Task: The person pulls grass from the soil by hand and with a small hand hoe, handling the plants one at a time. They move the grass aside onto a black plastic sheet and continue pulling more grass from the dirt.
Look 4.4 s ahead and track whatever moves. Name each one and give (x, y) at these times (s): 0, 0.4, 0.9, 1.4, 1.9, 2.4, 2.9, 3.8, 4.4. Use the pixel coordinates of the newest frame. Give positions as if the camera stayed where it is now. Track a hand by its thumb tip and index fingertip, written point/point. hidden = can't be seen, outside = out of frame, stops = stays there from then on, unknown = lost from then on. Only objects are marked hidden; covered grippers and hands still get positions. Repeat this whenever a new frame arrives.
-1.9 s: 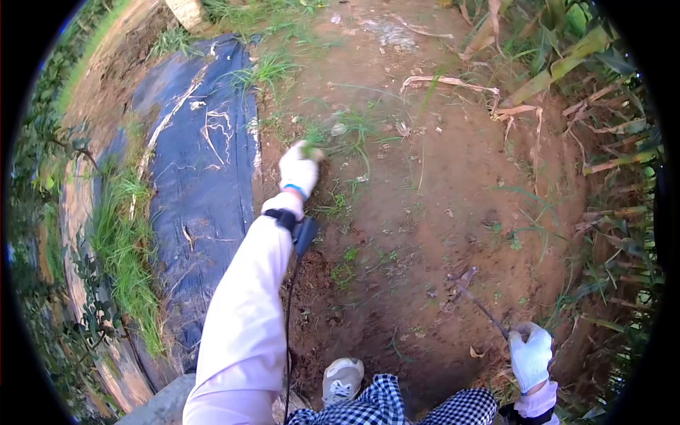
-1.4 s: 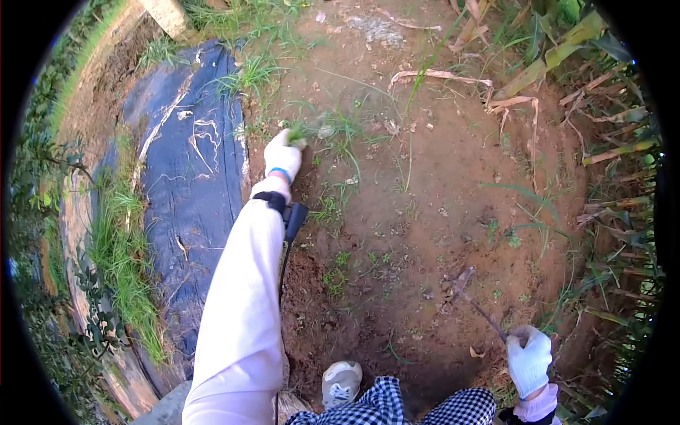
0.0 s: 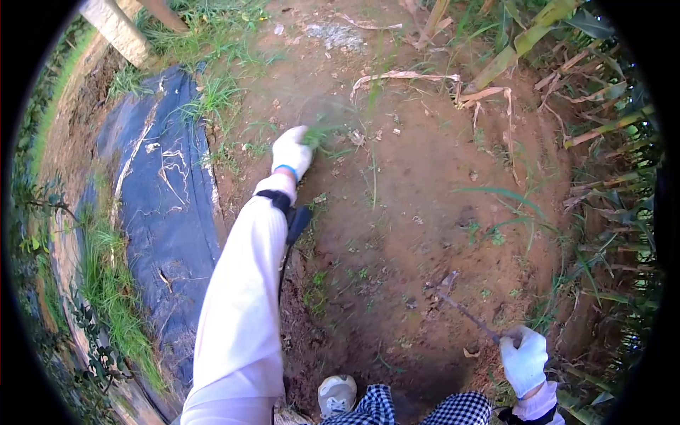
small bunch of green weeds and grass: (316, 136) (348, 143) (321, 100) (354, 124) (379, 178) (334, 214) (307, 195) (270, 205) (297, 212)
left hand: (310, 141)/(309, 130) (337, 145)/(339, 138) (332, 111)/(334, 111) (342, 136)/(342, 125) (371, 190)/(369, 178) (324, 223)/(328, 198) (305, 208)/(299, 191) (277, 218)/(267, 206) (294, 225)/(288, 210)

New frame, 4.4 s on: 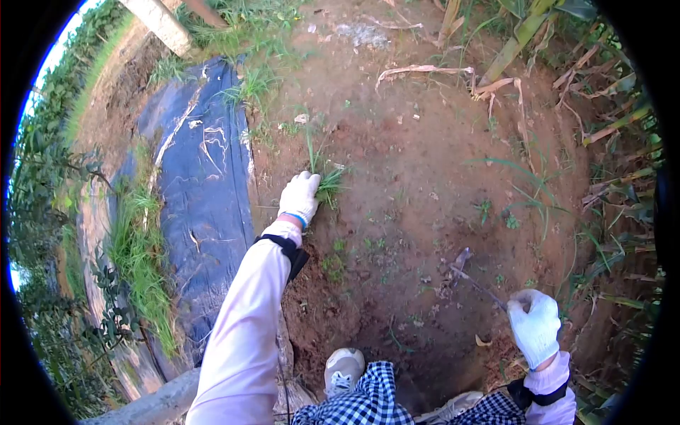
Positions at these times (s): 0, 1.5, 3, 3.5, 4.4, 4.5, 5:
left hand: (320, 194)/(316, 180) (287, 202)/(281, 196) (317, 243)/(313, 235) (336, 259)/(330, 251) (353, 310)/(362, 292) (352, 297)/(355, 287) (355, 291)/(350, 283)

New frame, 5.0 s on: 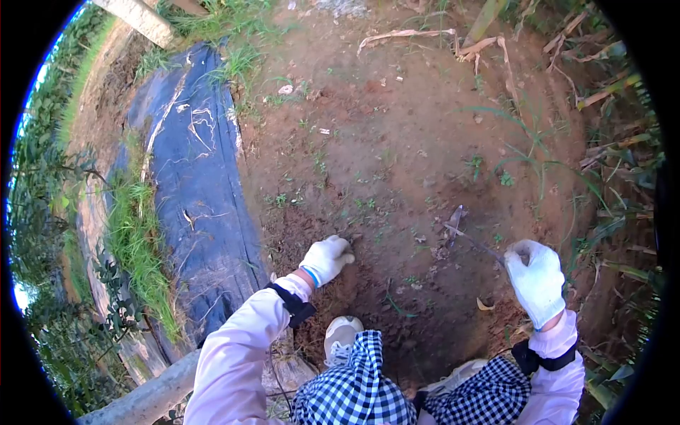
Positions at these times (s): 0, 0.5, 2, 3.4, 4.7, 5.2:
small hand hoe: (478, 244) (480, 243) (491, 246) (492, 236) (147, 172) (137, 165)
left hand: (349, 255)/(343, 247) (350, 183)/(344, 174) (429, 170)/(428, 155) (358, 212)/(361, 200) (149, 188)/(147, 186) (133, 179)/(133, 176)
right hand: (513, 253)/(515, 254) (514, 254)/(517, 253) (514, 263)/(516, 264) (525, 249)/(529, 248) (242, 100)/(245, 88) (241, 94)/(246, 93)

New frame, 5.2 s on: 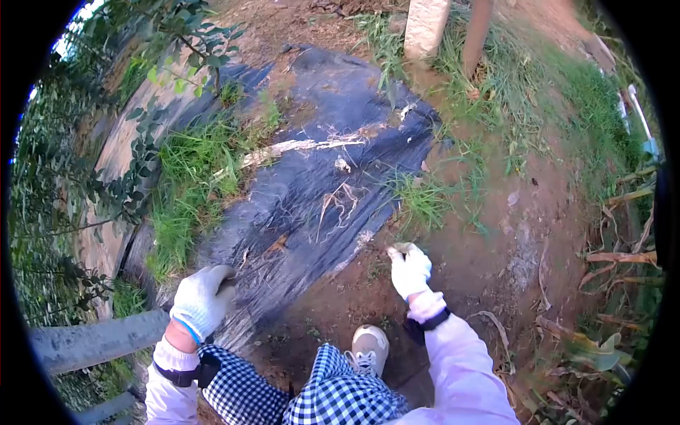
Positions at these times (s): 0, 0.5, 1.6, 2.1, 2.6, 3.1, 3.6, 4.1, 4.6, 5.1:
small hand hoe: (242, 266) (252, 258) (274, 252) (307, 226) (236, 232) (262, 242) (268, 238) stops
tuft of long green grass: (421, 198) (423, 190) (433, 229) (392, 242) (294, 186) (259, 158) stops
left hand: (228, 289)/(230, 274) (245, 278)/(244, 262) (247, 295)/(240, 266) (310, 297)/(298, 287) (241, 286)/(238, 279) (260, 288)/(249, 285) (266, 286)/(255, 283) (266, 288)/(257, 284) (267, 287)/(259, 285) (270, 287)/(263, 284)
right hand: (388, 250)/(392, 249) (401, 202)/(416, 202) (419, 246)/(422, 251) (380, 247)/(383, 244) (299, 214)/(315, 200) (439, 198)/(451, 193) (393, 239)/(413, 219) (398, 247)/(404, 255) (458, 233)/(462, 241) (470, 218)/(479, 227)

